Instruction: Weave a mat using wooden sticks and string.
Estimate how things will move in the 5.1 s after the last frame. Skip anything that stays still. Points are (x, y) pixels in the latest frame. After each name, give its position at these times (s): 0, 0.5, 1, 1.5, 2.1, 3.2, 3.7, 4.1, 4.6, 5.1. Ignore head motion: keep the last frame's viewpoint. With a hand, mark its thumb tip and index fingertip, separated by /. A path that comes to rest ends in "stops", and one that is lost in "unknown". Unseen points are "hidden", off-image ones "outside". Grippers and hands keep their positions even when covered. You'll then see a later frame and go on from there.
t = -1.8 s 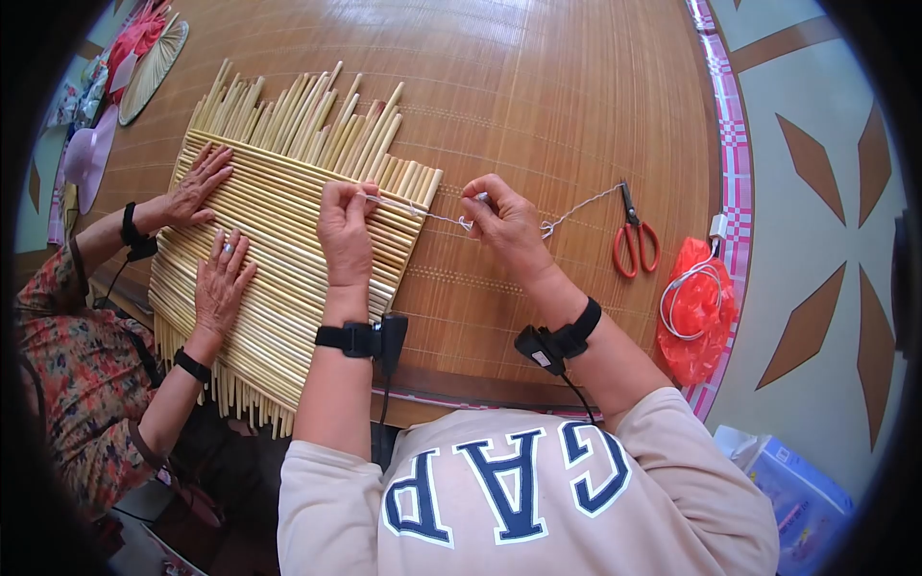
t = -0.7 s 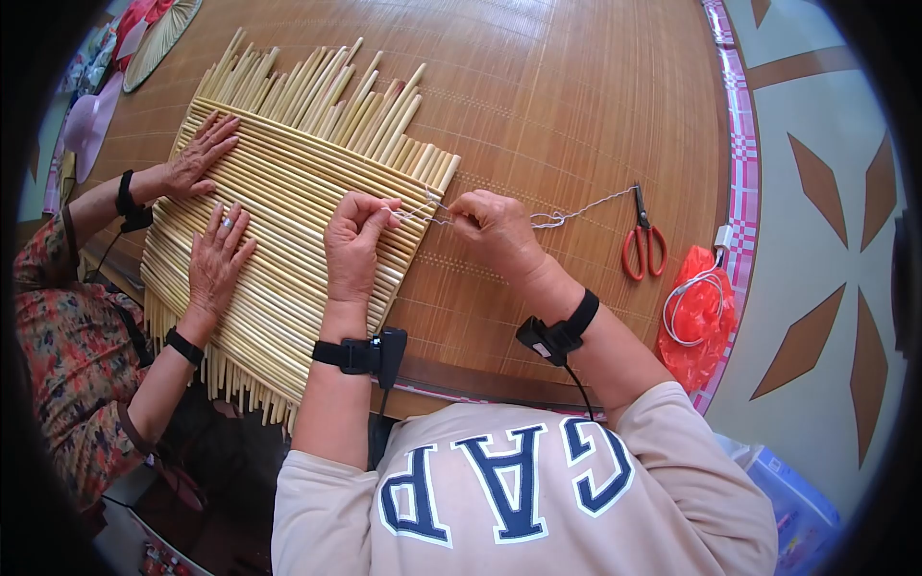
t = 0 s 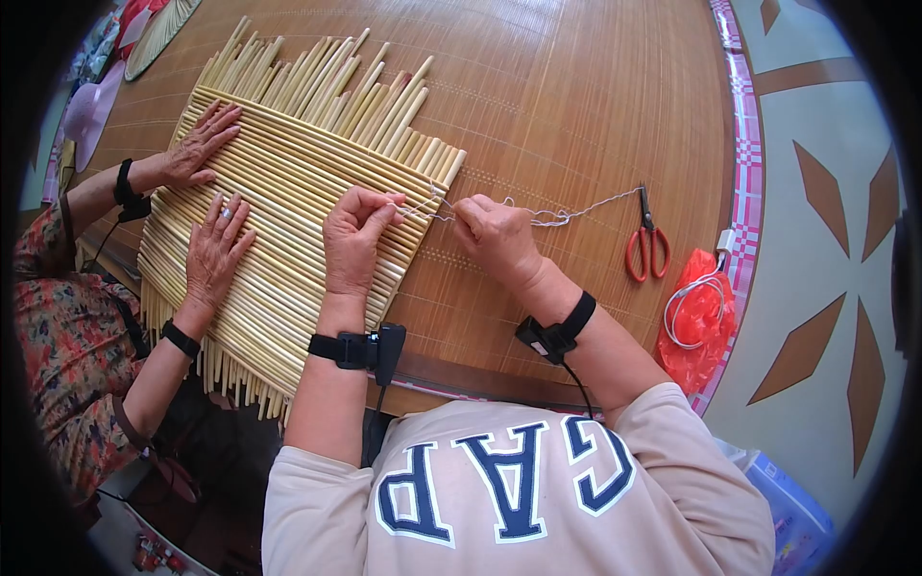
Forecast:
white string with needle: (547, 217) (554, 218) (560, 219) (553, 215) (477, 220) (340, 246) (421, 306) (462, 334) (495, 356) (478, 332)
left hand: (390, 199)/(390, 200) (391, 201)/(391, 200) (406, 212)/(404, 209) (422, 219)/(427, 213) (415, 210)/(412, 202) (392, 199)/(386, 199) unknown
right hand: (461, 215)/(466, 212) (467, 204)/(465, 199) (468, 196)/(465, 193) (459, 200)/(461, 196) (450, 183)/(459, 171) outside unknown

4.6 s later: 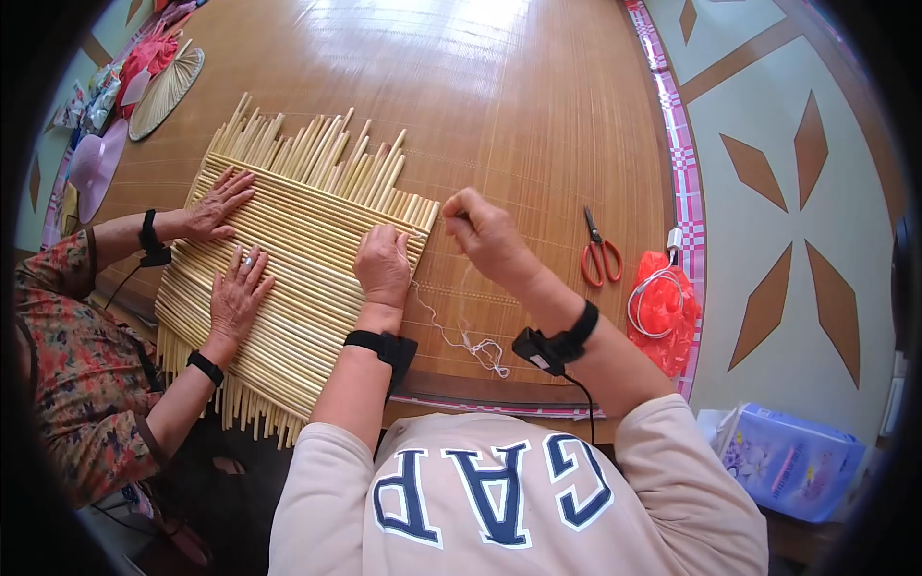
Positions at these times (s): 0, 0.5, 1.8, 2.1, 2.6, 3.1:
right hand: (457, 204)/(460, 201) (437, 244)/(440, 240) (435, 241)/(437, 239) (444, 244)/(441, 239) (436, 245)/(435, 237) (432, 239)/(436, 233)

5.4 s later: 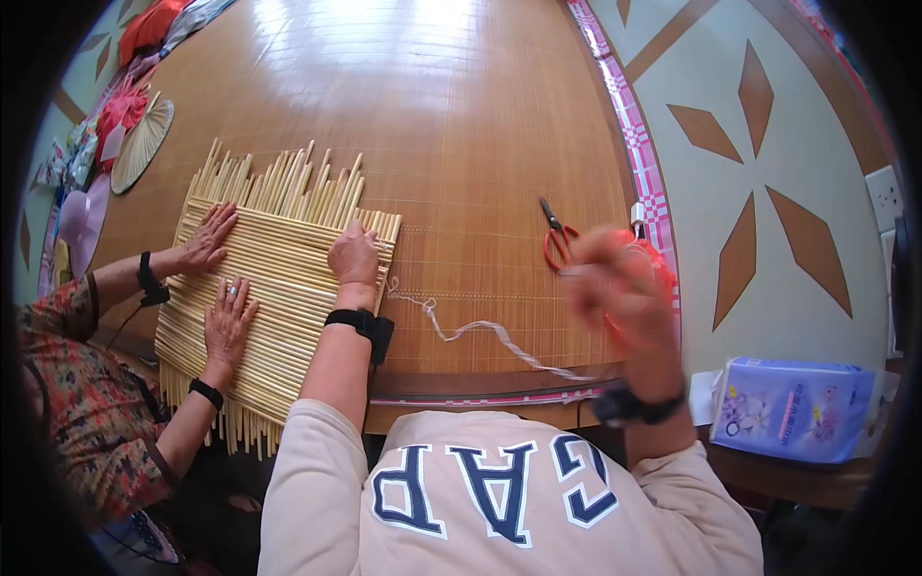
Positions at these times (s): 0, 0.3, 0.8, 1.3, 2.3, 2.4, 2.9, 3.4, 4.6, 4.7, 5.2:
white string with needle: (468, 328) (452, 332) (455, 329) (446, 333) (463, 315) (463, 319) (441, 346) (563, 440) hidden hidden hidden
red-handled scissors: (558, 235) (558, 235) (537, 227) (411, 277) (529, 225) (542, 227) stops
left hand: (371, 229)/(361, 234) (368, 234)/(362, 239) (364, 251)/(359, 251) (367, 246)/(364, 250) (402, 346)/(399, 343) (413, 394)/(408, 391) (373, 501)/(371, 499) (334, 491)/(323, 460) (261, 440)/(266, 429) (257, 444)/(262, 433) (169, 382)/(159, 374)
right hand: (605, 278)/(606, 280) (542, 260)/(546, 255) (531, 247)/(534, 237) (414, 255)/(412, 296) (532, 242)/(543, 229) (549, 245)/(556, 233) (536, 291)/(541, 288) unknown

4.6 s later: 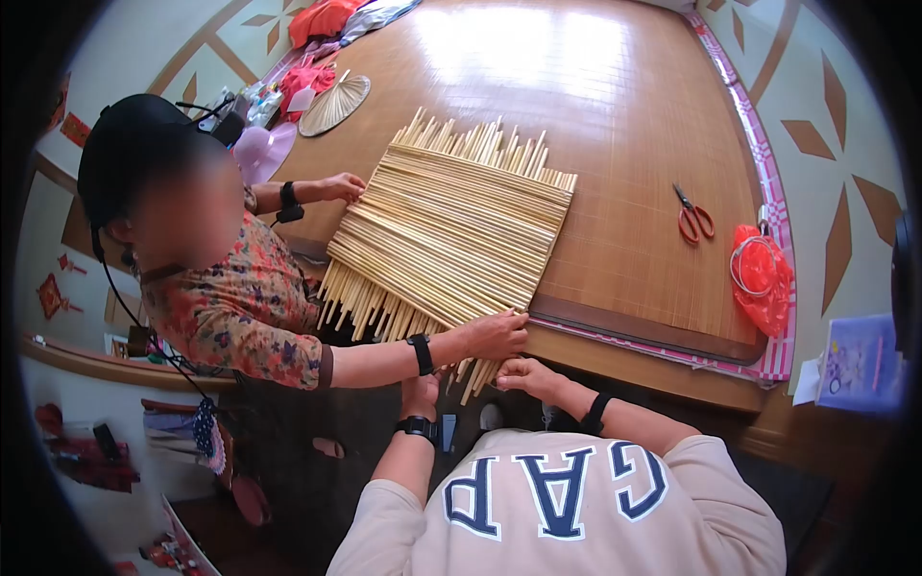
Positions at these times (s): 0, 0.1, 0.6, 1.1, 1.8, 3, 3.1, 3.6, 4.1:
wooden stick mat: (454, 233) (453, 233) (459, 240) (491, 243) (485, 242) stops
left hand: (413, 346)/(420, 340) (409, 347)/(415, 341) (332, 282)/(322, 276) (342, 307)/(351, 305) (363, 302)/(355, 291) (409, 345)/(403, 317) (428, 327)/(420, 294) (507, 285)/(512, 262) (554, 219)/(544, 190)
right hand: (496, 380)/(498, 382) (501, 380)/(503, 382) (509, 373)/(509, 376) (553, 360)/(553, 364) (591, 333)/(591, 335) (560, 301)/(564, 296) (559, 300)/(563, 295) (601, 286)/(601, 284) (585, 234)/(582, 237)

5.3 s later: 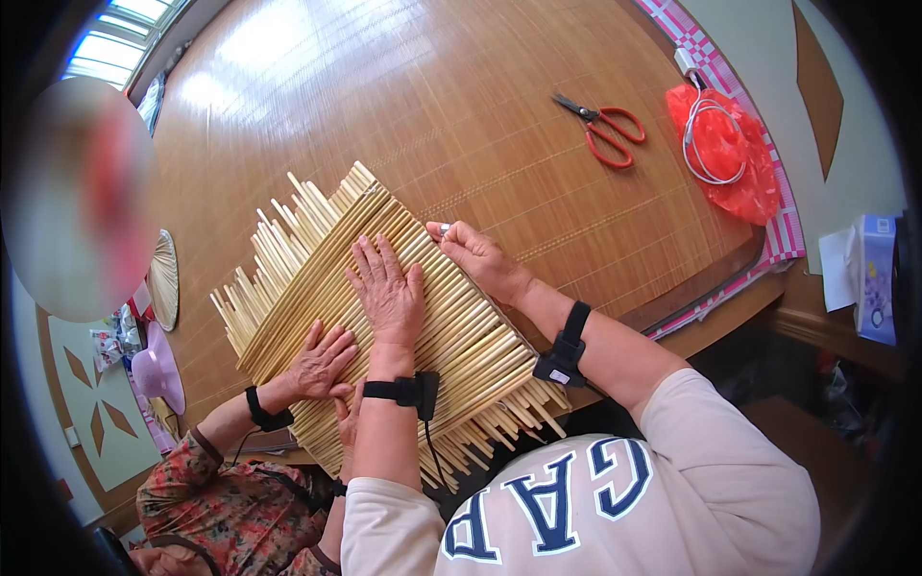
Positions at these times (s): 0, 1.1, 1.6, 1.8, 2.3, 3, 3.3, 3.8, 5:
left hand: (416, 262)/(379, 232) (402, 247)/(364, 220) (401, 246)/(365, 218) (401, 245)/(367, 218) (405, 240)/(367, 215) (394, 236)/(358, 212) stops
right hand: (445, 236)/(441, 241) (414, 244)/(416, 236) (427, 254)/(430, 248) (434, 242)/(434, 239) (425, 219)/(421, 196) (394, 201)/(392, 197) (404, 212)/(402, 214) (391, 190)/(390, 195) (475, 298)/(474, 291)

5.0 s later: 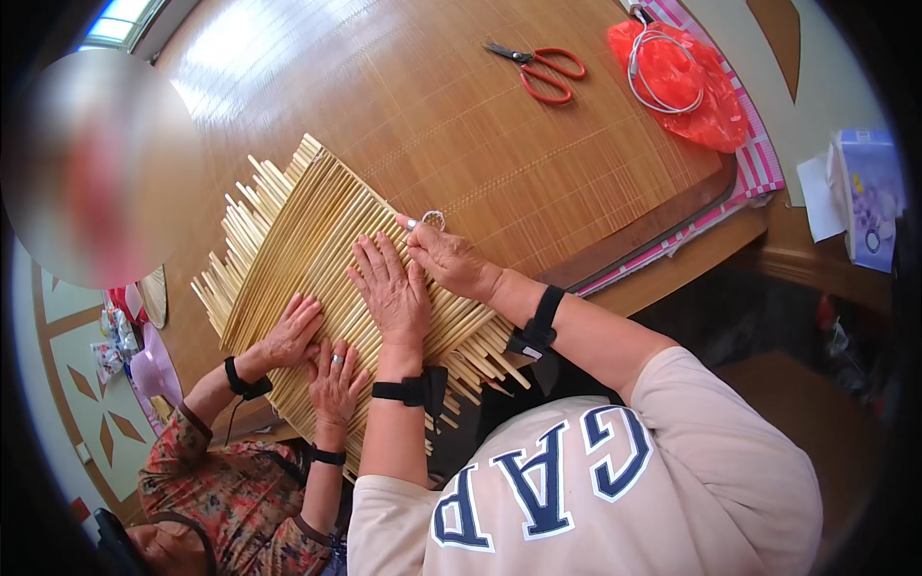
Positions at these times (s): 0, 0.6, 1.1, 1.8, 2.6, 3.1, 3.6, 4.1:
white string with needle: (434, 219) (458, 238) (483, 259) (485, 251) (483, 245) (487, 245) (489, 259) (495, 269)
right hand: (413, 246)/(414, 241) (460, 271)/(460, 270) (477, 309)/(476, 304) (467, 298)/(459, 290) (442, 270)/(437, 256) (474, 305)/(471, 303) (477, 323)/(472, 310) (498, 306)/(497, 308)

